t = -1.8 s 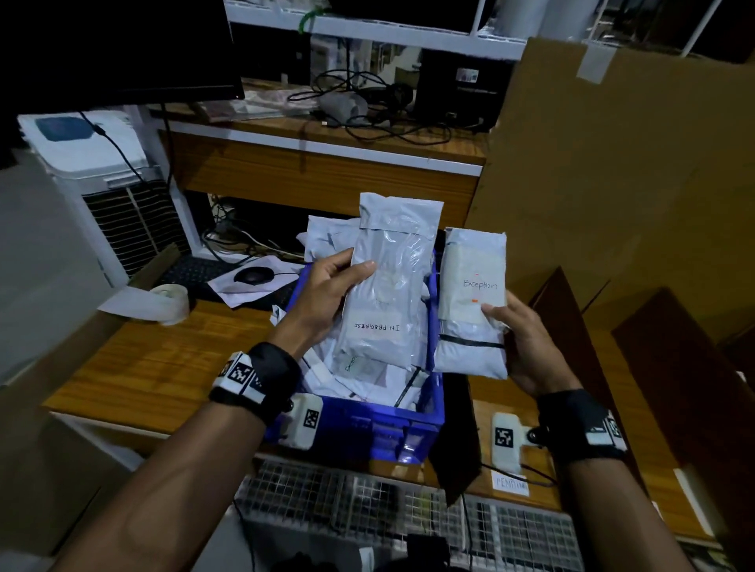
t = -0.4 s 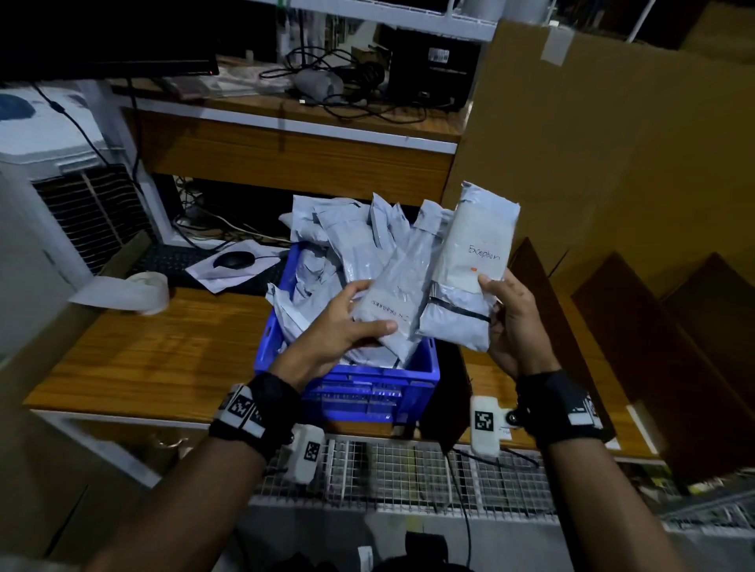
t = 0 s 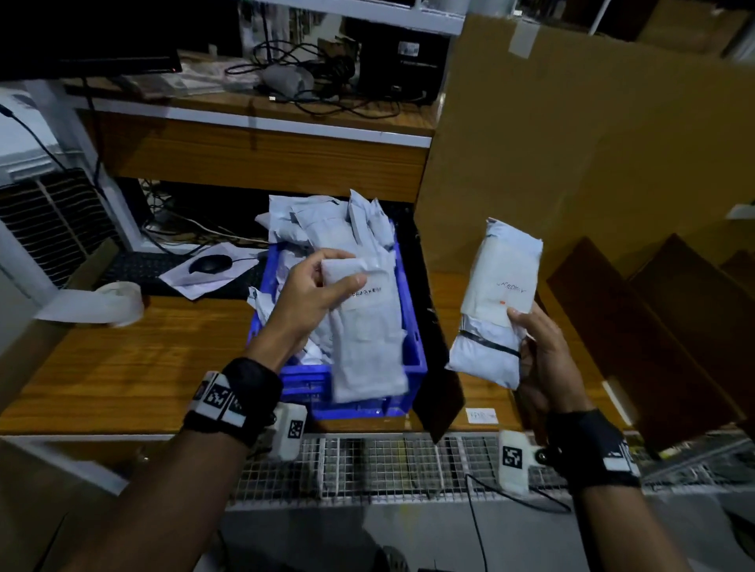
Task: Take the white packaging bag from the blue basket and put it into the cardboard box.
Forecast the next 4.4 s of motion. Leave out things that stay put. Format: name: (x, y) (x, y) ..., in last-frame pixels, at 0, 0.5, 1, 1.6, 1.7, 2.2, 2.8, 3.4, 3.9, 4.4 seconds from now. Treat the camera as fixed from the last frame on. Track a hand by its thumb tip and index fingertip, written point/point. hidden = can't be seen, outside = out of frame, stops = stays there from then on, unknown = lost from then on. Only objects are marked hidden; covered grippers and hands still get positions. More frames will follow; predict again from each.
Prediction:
white bag marked IN PROGRESS: (366, 330) (455, 378) (629, 410) (682, 276) (643, 275) (548, 279) (549, 279) (533, 285) stops
thick white bag marked Exception: (498, 303) (538, 342) outside outside outside (705, 303) (677, 298) (739, 283) outside outside
left hand: (364, 278)/(354, 264) (464, 292)/(471, 301) (634, 323)/(634, 333) (668, 236)/(654, 233) (630, 244)/(619, 242) (529, 274)/(515, 273) (552, 291)/(550, 268) (618, 248)/(610, 245) outside outside
right hand: (510, 314)/(498, 293) (551, 352)/(522, 327) outside outside outside (720, 301)/(712, 297) (686, 294)/(681, 290) outside/(746, 273) outside outside

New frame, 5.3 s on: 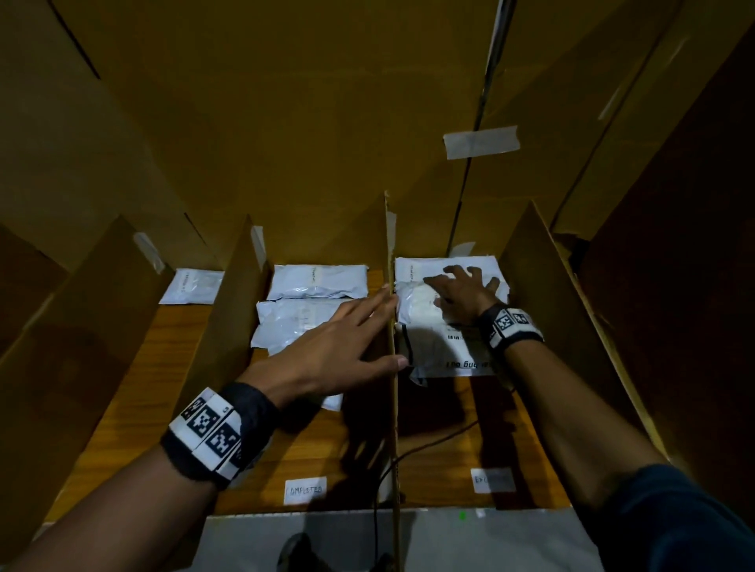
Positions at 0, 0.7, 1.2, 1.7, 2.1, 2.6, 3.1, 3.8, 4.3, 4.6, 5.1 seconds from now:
thick white bag marked Exception: (434, 304) (424, 328) (424, 328) hidden hidden hidden hidden hidden hidden hidden hidden
left hand: (407, 361)/(402, 289) (356, 366)/(360, 330) (130, 492)/(153, 443) outside outside outside outside outside outside outside outside
right hand: (436, 302)/(424, 279) (442, 310)/(434, 294) (278, 480)/(276, 450) outside outside outside outside outside outside outside outside

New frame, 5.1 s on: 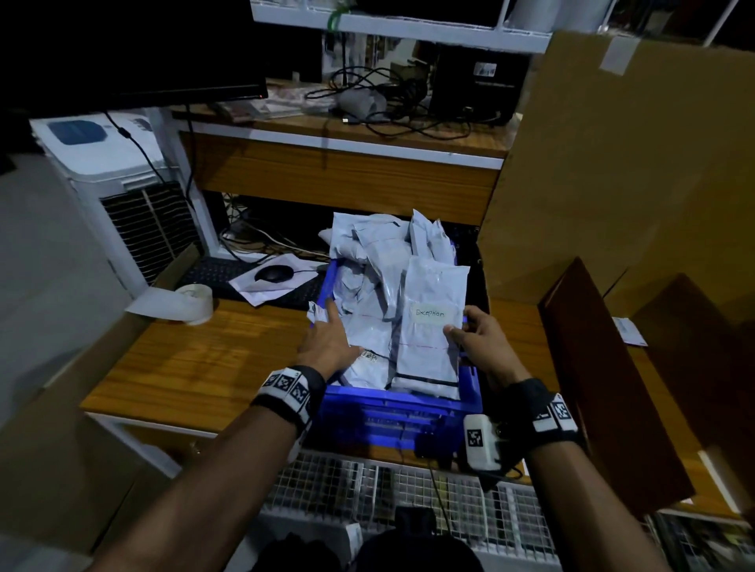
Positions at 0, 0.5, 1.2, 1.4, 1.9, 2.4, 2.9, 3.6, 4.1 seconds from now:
white bag with green label: (431, 327) (452, 311) (448, 333) (463, 363) (464, 358) (458, 321) (454, 374) (453, 363) (442, 376)
white bag with barcode: (360, 360) (368, 301) (415, 325) (429, 331) (432, 325) (416, 257) (468, 307) (466, 302) (467, 311)
left hand: (362, 348)/(327, 295) (378, 304)/(313, 240) (418, 315)/(385, 252) (424, 330)/(395, 260) (423, 355)/(404, 279) (397, 302)/(392, 284) (430, 320)/(419, 298) (406, 313)/(407, 309) (388, 295)/(389, 296)
right hand: (447, 326)/(445, 319) (469, 315)/(470, 301) (435, 292)/(430, 299) (443, 298)/(438, 305) (460, 278)/(454, 307) (479, 272)/(466, 313) (485, 285)/(467, 281) (506, 284)/(475, 283) (512, 309)/(479, 301)

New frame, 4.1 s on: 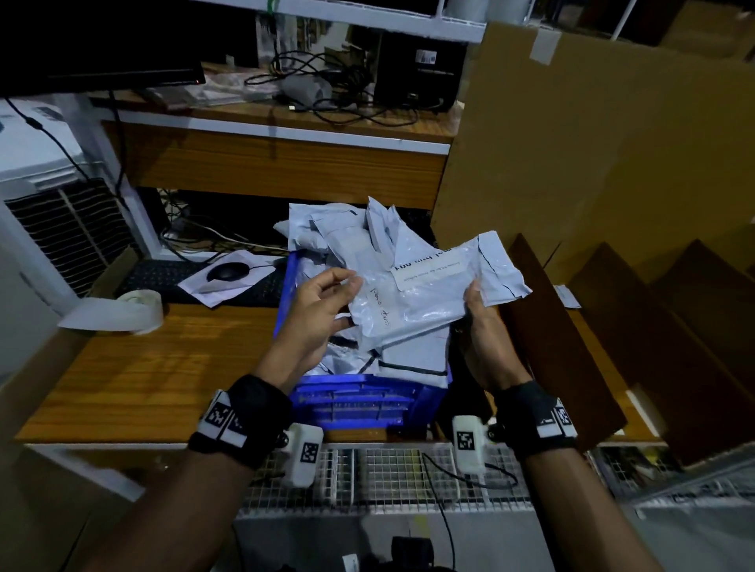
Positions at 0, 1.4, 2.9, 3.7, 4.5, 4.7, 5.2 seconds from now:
white bag with green label: (416, 351) outside outside outside outside outside outside
white bag with barcode: (434, 289) (722, 469) outside (691, 303) (654, 287) (638, 284) (643, 286)
left hand: (358, 281)/(359, 281) (721, 431)/(683, 365) outside (683, 293)/(672, 295) (643, 292)/(640, 295) (635, 295)/(625, 297) (657, 296)/(634, 295)
right hand: (474, 283)/(444, 278) (739, 458)/outside outside outside outside stops

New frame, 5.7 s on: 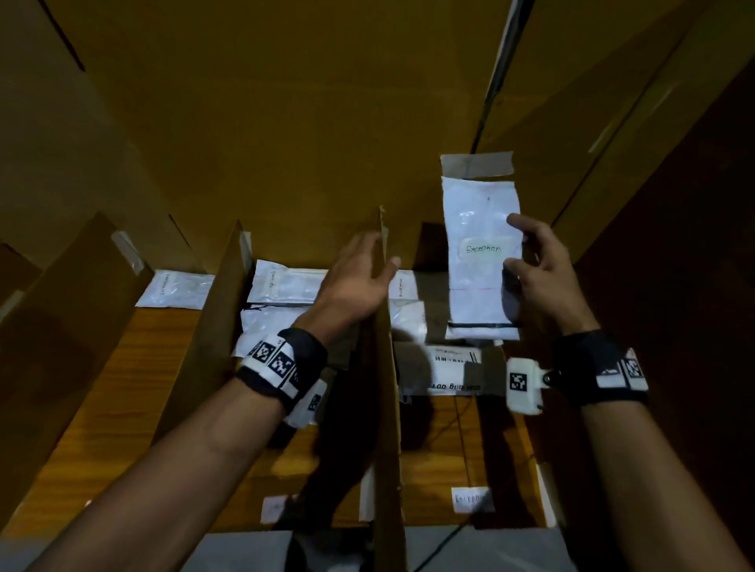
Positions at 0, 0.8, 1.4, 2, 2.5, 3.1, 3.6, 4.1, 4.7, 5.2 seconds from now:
white bag with green label: (483, 258) (417, 268) (425, 283) (421, 299) (421, 299) hidden hidden hidden hidden hidden
left hand: (398, 257)/(383, 232) (381, 296)/(388, 245) (382, 293)/(389, 246) (368, 322)/(370, 301) (90, 553)/(109, 513) outside outside outside outside outside
right hand: (508, 265)/(509, 221) (446, 265)/(428, 259) (429, 301)/(431, 280) (448, 300)/(444, 279) outside/(203, 527) outside outside outside outside outside

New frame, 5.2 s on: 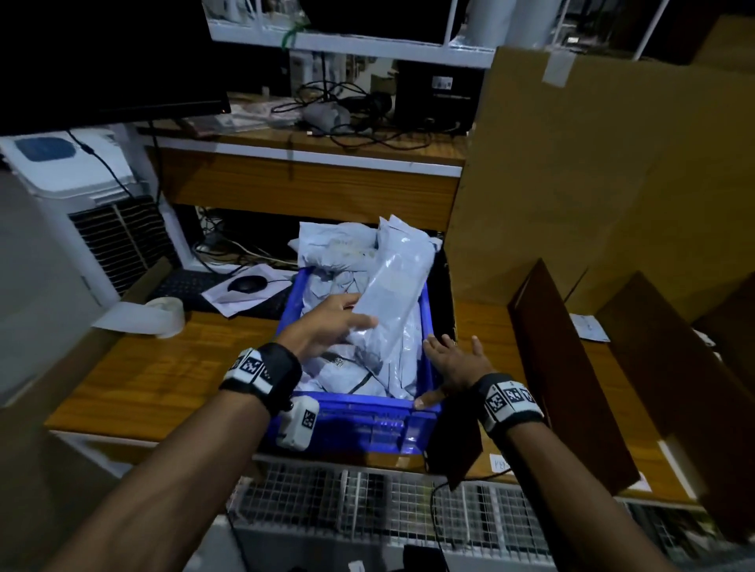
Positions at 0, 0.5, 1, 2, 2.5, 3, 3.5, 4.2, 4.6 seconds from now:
glossy white bag with handwriting: (390, 292) (397, 327) (402, 349) (391, 334) (388, 305) (400, 308) (403, 311) (425, 278) (426, 271)
left hand: (378, 324)/(380, 307) (374, 370)/(374, 333) (363, 327)/(362, 320) (362, 280)/(356, 271) (352, 276)/(337, 270) (365, 352)/(373, 327) (358, 326)/(360, 322) (328, 237)/(322, 224) (336, 253)/(339, 248)
right hand: (414, 407)/(426, 339) (427, 301)/(424, 295) (471, 275)/(420, 320) (406, 346)/(392, 314) (435, 293)/(449, 264) (422, 275)/(415, 274) (404, 287)/(407, 277) (429, 257)/(423, 256) (429, 250)/(425, 253)

